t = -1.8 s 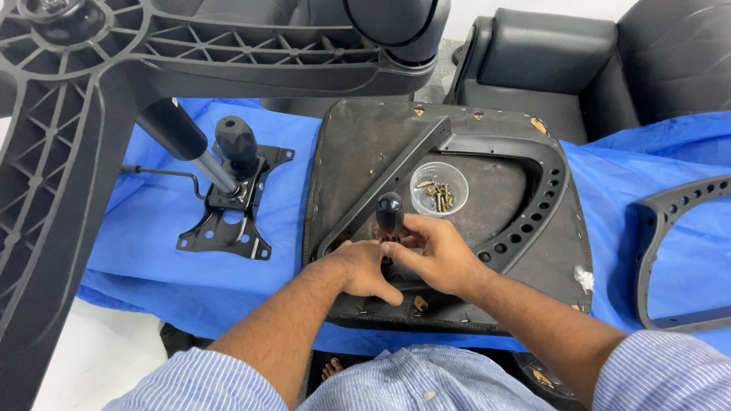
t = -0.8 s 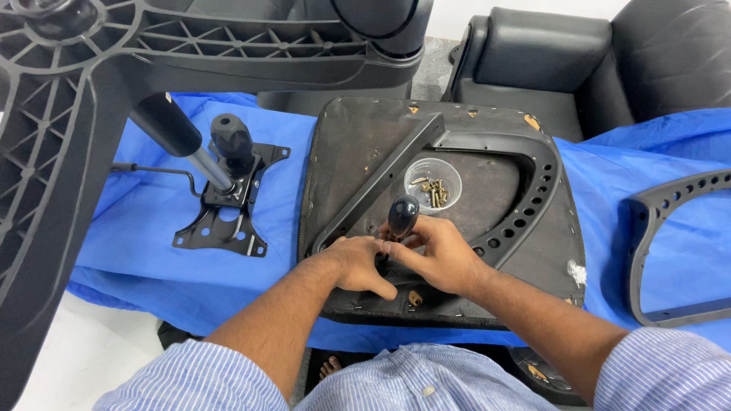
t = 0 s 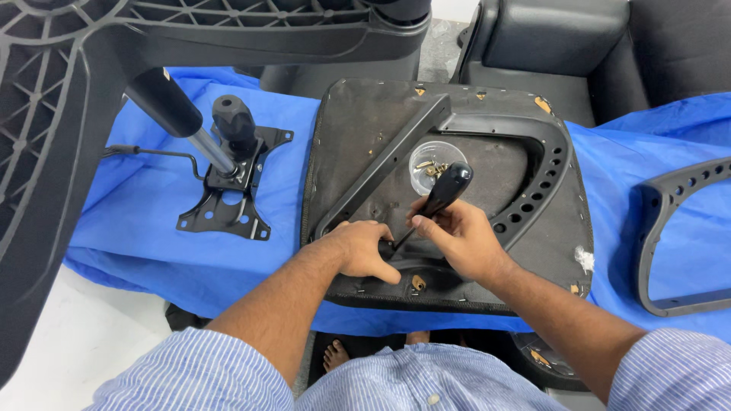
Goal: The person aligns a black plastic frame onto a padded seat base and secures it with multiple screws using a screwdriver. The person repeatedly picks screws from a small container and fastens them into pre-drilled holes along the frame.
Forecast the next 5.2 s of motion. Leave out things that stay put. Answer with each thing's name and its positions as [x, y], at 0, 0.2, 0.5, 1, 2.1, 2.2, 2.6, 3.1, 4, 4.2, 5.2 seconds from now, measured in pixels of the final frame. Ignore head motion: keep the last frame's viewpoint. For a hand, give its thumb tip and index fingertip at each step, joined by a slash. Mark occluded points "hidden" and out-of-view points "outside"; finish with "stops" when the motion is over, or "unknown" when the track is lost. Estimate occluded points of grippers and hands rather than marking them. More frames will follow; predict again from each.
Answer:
black-handled screwdriver: [434, 202] [449, 207] [462, 207] [445, 222] [407, 219] [401, 221] [402, 214] [409, 207] [393, 222] [399, 209] [418, 183]
black plastic armrest frame with holes: [539, 188] [538, 191] [541, 191] [537, 193] [537, 191] [536, 190] [538, 195] [541, 195] [540, 200] [537, 198] [527, 166]
left hand: [392, 282]/[385, 237] [392, 281]/[384, 236] [393, 281]/[384, 234] [392, 282]/[385, 236] [391, 284]/[384, 251] [395, 282]/[390, 253] [394, 283]/[382, 255] [396, 286]/[387, 242] [400, 290]/[384, 254] [410, 293]/[392, 249] [436, 278]/[404, 234]
right hand: [418, 223]/[414, 210] [434, 220]/[430, 210] [446, 216]/[444, 207] [425, 236]/[422, 219] [398, 245]/[383, 227] [393, 246]/[380, 225] [388, 240]/[382, 226] [398, 235]/[386, 224] [387, 245]/[374, 223] [393, 239]/[384, 213] [409, 212]/[399, 190]

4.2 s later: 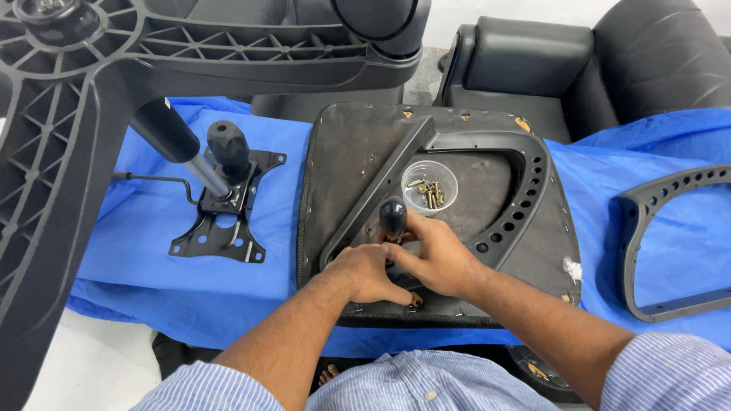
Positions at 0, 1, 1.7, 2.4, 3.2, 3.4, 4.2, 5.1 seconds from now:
black-handled screwdriver: [393, 221] [410, 195] [416, 199] [458, 208] [466, 215] [459, 218] [459, 225] [449, 250]
black plastic armrest frame with holes: [522, 208] [510, 177] [508, 168] [509, 170] [505, 166] [503, 167] stops
left hand: [405, 304]/[385, 261] [430, 288]/[396, 247] [420, 285]/[393, 243] [433, 289]/[400, 249] [435, 286]/[402, 247] [437, 284]/[403, 245] [424, 293]/[402, 256] [421, 296]/[399, 261]
right hand: [387, 250]/[378, 226] [402, 224]/[392, 203] [406, 222]/[402, 186] [452, 207]/[460, 186] [459, 221]/[471, 196] [453, 224]/[461, 199] [453, 232]/[461, 205] [442, 267]/[445, 237]

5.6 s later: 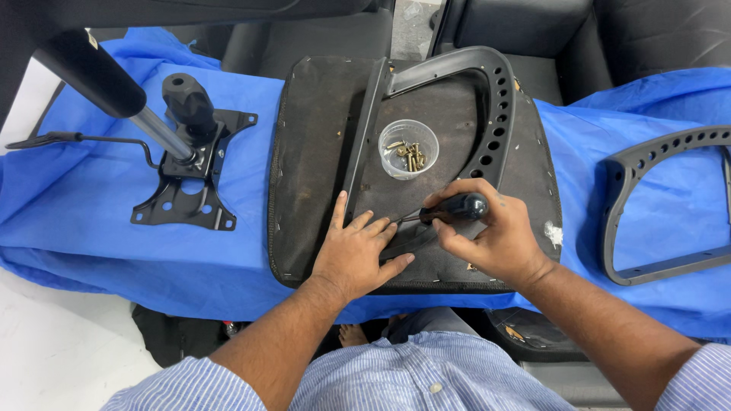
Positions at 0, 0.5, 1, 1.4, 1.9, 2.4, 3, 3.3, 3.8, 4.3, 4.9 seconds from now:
black-handled screwdriver: [445, 210] [434, 210] [419, 203] [426, 200] [417, 209] [416, 212] [404, 206] [415, 196] stops
black plastic armrest frame with holes: [498, 132] [498, 133] [490, 146] [492, 146] [492, 146] [492, 148] [492, 148] [493, 147] [491, 145] [486, 135] [486, 138]
right hand: [438, 227]/[442, 195] [426, 226]/[424, 193] [429, 199]/[402, 189] [438, 189]/[410, 193] [425, 207]/[401, 207] [419, 211]/[400, 216] [406, 199]/[385, 205] [424, 177]/[398, 198] [446, 174]/[404, 189] [448, 177]/[413, 189] [443, 174]/[408, 186]

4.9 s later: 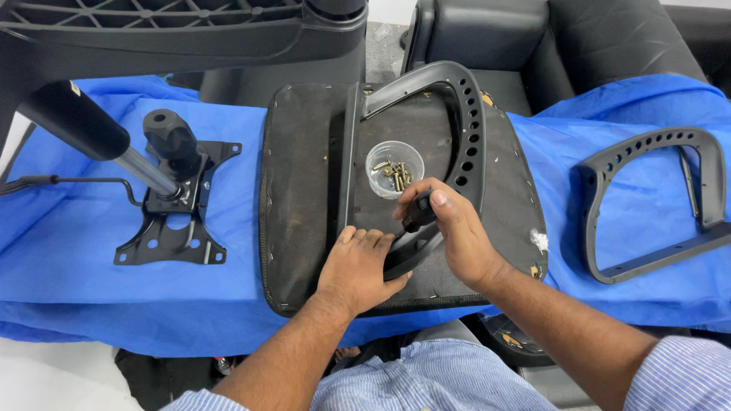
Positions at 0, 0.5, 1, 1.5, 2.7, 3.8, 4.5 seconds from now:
black-handled screwdriver: [417, 215] [420, 209] [427, 201] [444, 190] [445, 191] [445, 187] [459, 176]
black plastic armrest frame with holes: [472, 151] [476, 150] [468, 139] [465, 131] [458, 128] [458, 148] [463, 143]
left hand: [408, 276]/[387, 236] [409, 276]/[386, 234] [412, 264]/[386, 230] [418, 257]/[389, 223] [416, 261]/[384, 225] [437, 270]/[392, 224] [439, 266]/[399, 225]
right hand: [438, 192]/[403, 205] [439, 186]/[403, 206] [449, 176]/[410, 196] [482, 156]/[441, 173] [465, 160]/[432, 173] [454, 164]/[430, 175] [456, 160]/[444, 168]

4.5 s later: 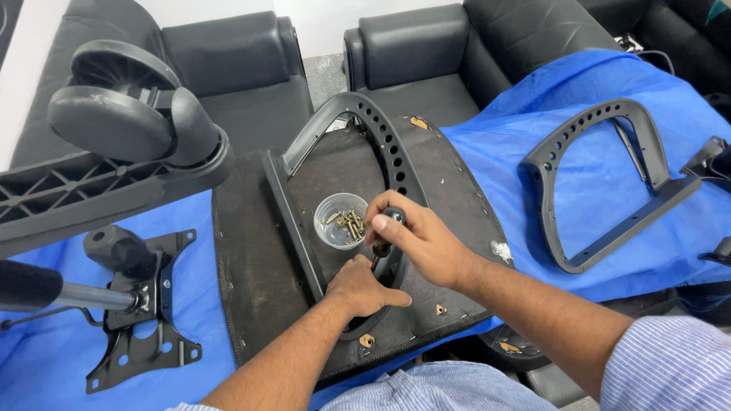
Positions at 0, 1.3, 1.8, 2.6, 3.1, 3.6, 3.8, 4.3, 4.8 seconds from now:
black-handled screwdriver: [386, 232] [394, 237] [402, 232] [405, 237] [402, 231] [397, 242] [394, 244] [393, 245] [374, 256]
left hand: [407, 304]/[364, 268] [365, 264]/[368, 274] [365, 271]/[370, 276] [361, 269]/[362, 273] [395, 298]/[373, 276] stops
right hand: [377, 220]/[371, 225] [377, 247]/[381, 228] [392, 233]/[398, 216] [408, 249]/[408, 223] [413, 238]/[405, 214] [407, 252]/[397, 227] [406, 254]/[396, 231] [405, 255]/[394, 234] [382, 271]/[368, 236]

